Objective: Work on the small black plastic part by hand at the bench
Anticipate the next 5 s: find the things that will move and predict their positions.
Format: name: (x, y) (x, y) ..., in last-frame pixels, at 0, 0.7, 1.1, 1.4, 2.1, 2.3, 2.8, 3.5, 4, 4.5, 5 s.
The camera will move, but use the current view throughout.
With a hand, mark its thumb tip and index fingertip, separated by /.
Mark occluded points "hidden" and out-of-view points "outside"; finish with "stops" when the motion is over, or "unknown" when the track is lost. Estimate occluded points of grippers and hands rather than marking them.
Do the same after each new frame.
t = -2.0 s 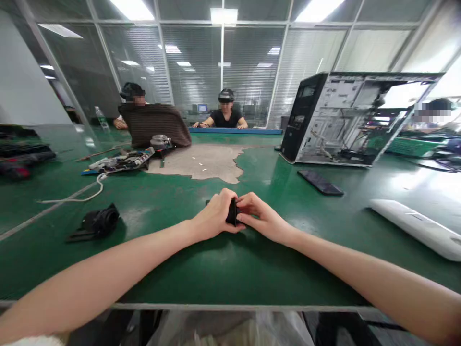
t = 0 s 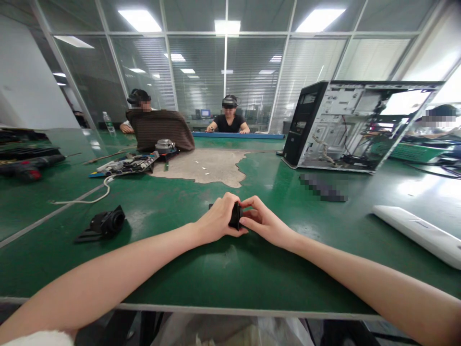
small black plastic ring cap: (241, 214) (241, 216) (241, 214) (241, 213) (243, 215) (241, 214) (250, 208) (242, 215) stops
right hand: (240, 219)/(240, 210) (241, 225)/(242, 214) (241, 226)/(240, 212) (242, 218)/(242, 210) (241, 226)/(241, 212) (243, 220)/(243, 212) (249, 218)/(252, 204) (242, 223)/(241, 214) stops

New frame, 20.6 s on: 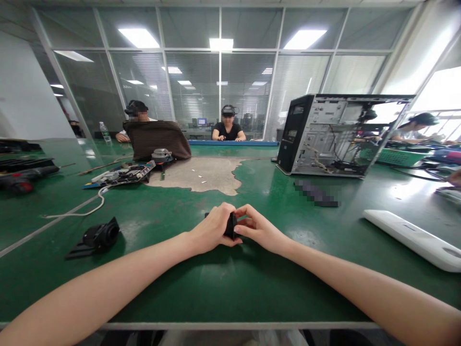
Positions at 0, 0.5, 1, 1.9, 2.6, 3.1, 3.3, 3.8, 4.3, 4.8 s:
right hand: (235, 229)/(238, 220) (236, 231)/(238, 220) (236, 230)/(237, 219) (237, 227)/(239, 220) (237, 228)/(239, 220) (237, 228)/(237, 219) (237, 236)/(236, 222) (236, 236)/(237, 222) (237, 238)/(237, 222) (237, 233)/(237, 222)

